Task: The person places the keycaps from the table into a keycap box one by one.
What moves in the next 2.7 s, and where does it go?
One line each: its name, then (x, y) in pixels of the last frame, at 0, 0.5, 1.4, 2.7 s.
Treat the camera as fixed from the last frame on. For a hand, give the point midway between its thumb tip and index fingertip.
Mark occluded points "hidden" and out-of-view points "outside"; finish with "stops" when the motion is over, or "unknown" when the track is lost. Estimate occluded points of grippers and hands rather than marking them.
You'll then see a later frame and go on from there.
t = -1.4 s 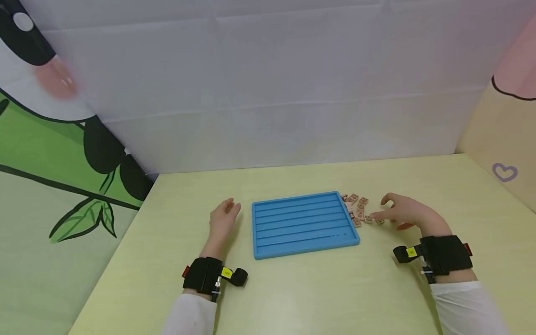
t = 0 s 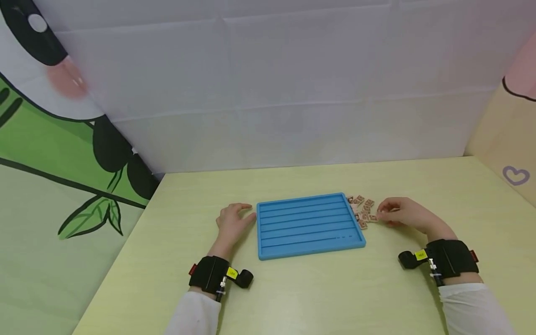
small beige keycap: (379, 218) (377, 203) (352, 186) (282, 183)
right hand: (367, 215) (365, 200) (344, 186) (274, 186)

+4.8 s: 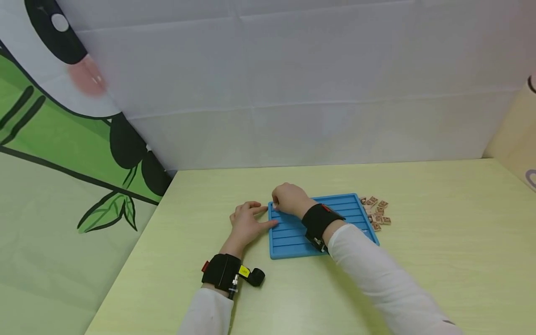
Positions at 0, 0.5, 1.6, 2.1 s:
right hand: (268, 206) (266, 206) (286, 200) (323, 194)

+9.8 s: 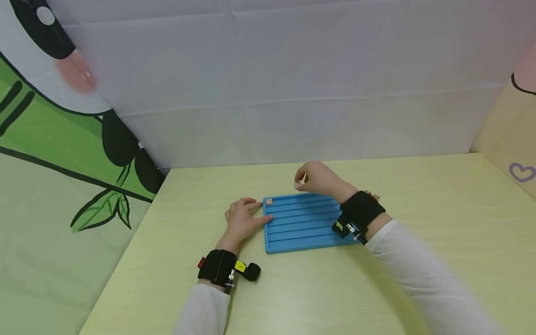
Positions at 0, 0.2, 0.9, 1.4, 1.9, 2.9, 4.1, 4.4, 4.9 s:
small beige keycap: (298, 185) (290, 190) (281, 200) (281, 201) (282, 201) (275, 201) stops
right hand: (288, 187) (281, 191) (273, 199) (274, 198) (274, 199) (269, 200) (267, 193) (275, 184) (292, 190)

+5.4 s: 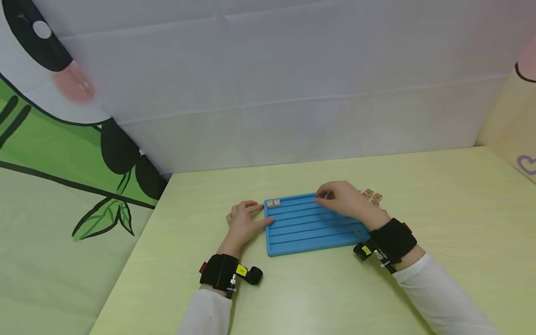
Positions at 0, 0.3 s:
right hand: (308, 199) (328, 191)

